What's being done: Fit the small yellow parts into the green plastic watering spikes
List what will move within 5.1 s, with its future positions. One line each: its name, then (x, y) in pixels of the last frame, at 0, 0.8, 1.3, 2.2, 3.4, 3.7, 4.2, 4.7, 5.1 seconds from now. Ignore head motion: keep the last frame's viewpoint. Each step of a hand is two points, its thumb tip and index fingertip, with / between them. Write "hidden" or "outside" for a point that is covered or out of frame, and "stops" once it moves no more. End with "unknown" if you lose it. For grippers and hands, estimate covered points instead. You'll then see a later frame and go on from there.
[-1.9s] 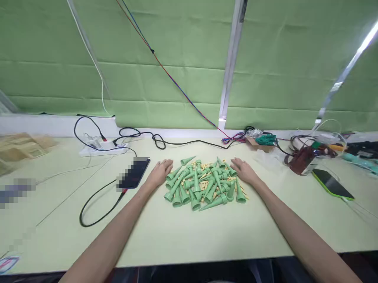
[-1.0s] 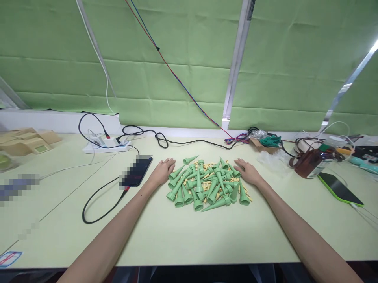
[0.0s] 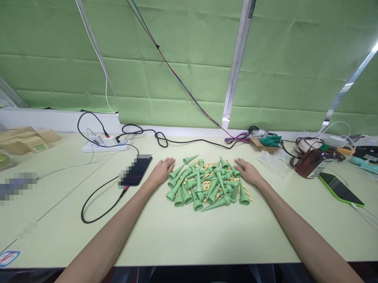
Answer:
green plastic watering spike: (175, 173) (175, 173) (175, 173) (177, 171) (188, 167) stops
left hand: (174, 164)/(177, 161) (174, 165)/(177, 163) (177, 160)/(177, 162) (178, 173)/(172, 177) (192, 167)/(187, 174) (193, 168)/(188, 175) (194, 170)/(188, 176) (191, 166)/(187, 172) (192, 166)/(185, 172)
right hand: (235, 166)/(234, 161) (235, 166)/(234, 161) (226, 157)/(225, 159) (227, 164)/(226, 166) (220, 155)/(221, 160) (207, 183)/(208, 186) (209, 187)/(207, 189) (207, 188)/(205, 189) (208, 185)/(208, 186)

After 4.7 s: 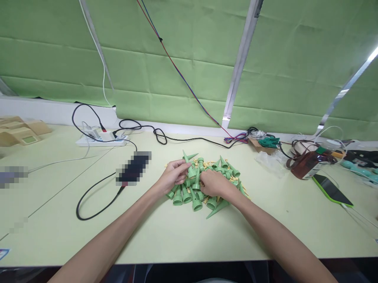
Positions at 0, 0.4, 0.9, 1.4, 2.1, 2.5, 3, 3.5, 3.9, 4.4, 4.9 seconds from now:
green plastic watering spike: (189, 165) (189, 165) (189, 166) (191, 167) (192, 166) (192, 166) (194, 168) (192, 167) (192, 168) (193, 171) (194, 173)
left hand: (192, 164)/(188, 170) (192, 164)/(185, 170) (192, 163)/(185, 170) (196, 166)/(193, 170) (195, 166)/(195, 167) (196, 168)/(193, 170) (197, 170)/(196, 171) (197, 170)/(198, 167) (197, 169)/(197, 169) (198, 171)/(195, 172) (199, 173)/(197, 174)
right hand: (207, 186)/(205, 187) (207, 183)/(207, 184) (200, 179)/(199, 180) (203, 170)/(200, 170) (203, 171)/(198, 168) (202, 173)/(198, 173) (201, 172)/(197, 175) (203, 170)/(199, 168) (203, 170)/(198, 170) (201, 172)/(197, 174) (201, 173)/(199, 176)

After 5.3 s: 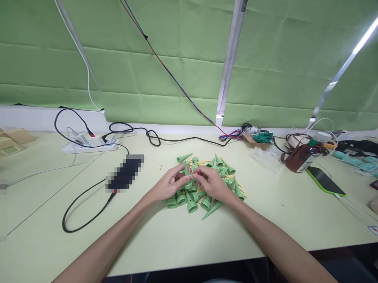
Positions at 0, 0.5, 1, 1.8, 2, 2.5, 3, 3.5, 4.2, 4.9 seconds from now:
green plastic watering spike: (187, 174) (189, 174) (191, 169) (191, 166) (191, 166) (192, 168) (192, 171) (191, 171) (191, 169) (191, 173)
left hand: (192, 176)/(192, 177) (192, 178)/(191, 180) (191, 174)/(194, 167) (193, 171)/(188, 180) (193, 172)/(189, 179) (192, 173)/(192, 176) (191, 175)/(194, 170) (190, 170)/(191, 165) (193, 173)/(193, 176) (195, 178)/(194, 177)
right hand: (194, 175)/(193, 179) (195, 175)/(196, 182) (198, 168)/(197, 173) (198, 169)/(196, 172) (198, 169)/(198, 176) (199, 167)/(202, 180) (201, 166)/(203, 181) (202, 164)/(202, 178) (199, 168)/(204, 181) (199, 166)/(202, 181)

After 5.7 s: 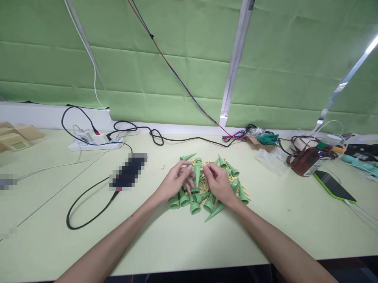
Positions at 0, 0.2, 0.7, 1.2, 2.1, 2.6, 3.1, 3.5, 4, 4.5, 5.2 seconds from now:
green plastic watering spike: (197, 171) (197, 175) (197, 178) (197, 177) (194, 176) (194, 177) (193, 178) (191, 178) (190, 179) (191, 175) (188, 172)
left hand: (195, 168)/(195, 168) (196, 169)/(195, 178) (198, 173)/(195, 172) (199, 174)/(196, 170) (194, 170)/(193, 168) (195, 171)/(194, 169) (195, 171)/(194, 170) (195, 170)/(195, 166) (196, 171)/(199, 171) (195, 169)/(198, 168) (195, 171)/(192, 160)
right hand: (204, 168)/(204, 176) (203, 169)/(203, 177) (202, 169)/(206, 181) (203, 168)/(210, 182) (202, 171)/(202, 179) (202, 171)/(205, 183) (201, 172)/(202, 184) (199, 174)/(199, 184) (198, 174)/(205, 186) (199, 173)/(207, 185) (201, 170)/(206, 182)

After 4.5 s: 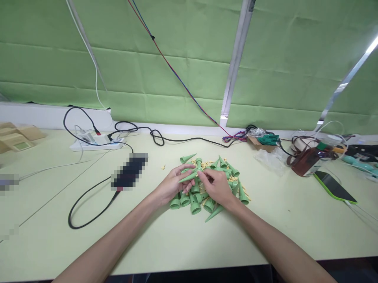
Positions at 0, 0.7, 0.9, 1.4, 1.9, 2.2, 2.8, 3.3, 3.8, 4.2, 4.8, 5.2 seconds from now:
green plastic watering spike: (192, 175) (188, 172) (184, 170) (185, 172) (187, 175) (189, 175) (189, 176) (189, 176) (189, 181) stops
small yellow cap: (164, 167) (164, 167) (164, 167) (164, 167) (164, 167) (164, 167) (164, 167) (164, 167) (169, 166) (173, 164) (178, 162) (179, 163)
left hand: (195, 169)/(198, 168) (195, 171)/(193, 160) (191, 166)/(188, 160) (194, 171)/(190, 164) (196, 182)/(193, 168) (197, 183)/(195, 171) (194, 182)/(194, 168) (194, 178)/(193, 167) (163, 168)/(163, 166) (163, 168)/(164, 170) (183, 162)/(181, 162) (183, 163)/(179, 164)
right hand: (199, 173)/(207, 185) (202, 170)/(207, 182) (197, 176)/(206, 188) (193, 183)/(202, 195) (185, 201)/(192, 211) (184, 202)/(191, 211) (182, 205)/(188, 214) (181, 207)/(188, 213) (185, 200)/(193, 209) (198, 178)/(197, 185) (200, 176)/(198, 180) (201, 175)/(198, 179)

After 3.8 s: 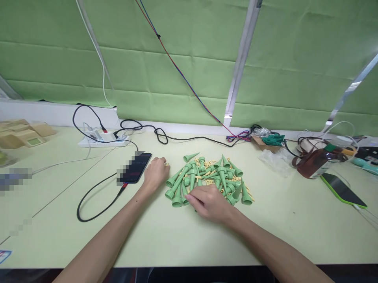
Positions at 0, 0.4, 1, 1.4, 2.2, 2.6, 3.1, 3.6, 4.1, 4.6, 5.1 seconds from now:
small yellow cap: (172, 163) (176, 162) (182, 160) (183, 161) (196, 173) (197, 176) (206, 169) stops
left hand: (166, 166)/(166, 164) (166, 166)/(167, 168) (186, 160)/(184, 160) (187, 161)/(182, 162) (196, 172)/(193, 176) (198, 174)/(196, 179) (193, 169)/(193, 167) (197, 180)/(197, 168) (197, 183)/(198, 168) (198, 183)/(198, 169) (196, 179)/(196, 167)
right hand: (188, 197)/(196, 207) (201, 176)/(200, 183) (203, 174)/(201, 178) (204, 173)/(202, 178) (196, 179)/(197, 174) (198, 178)/(197, 178) (206, 170)/(205, 169) stops

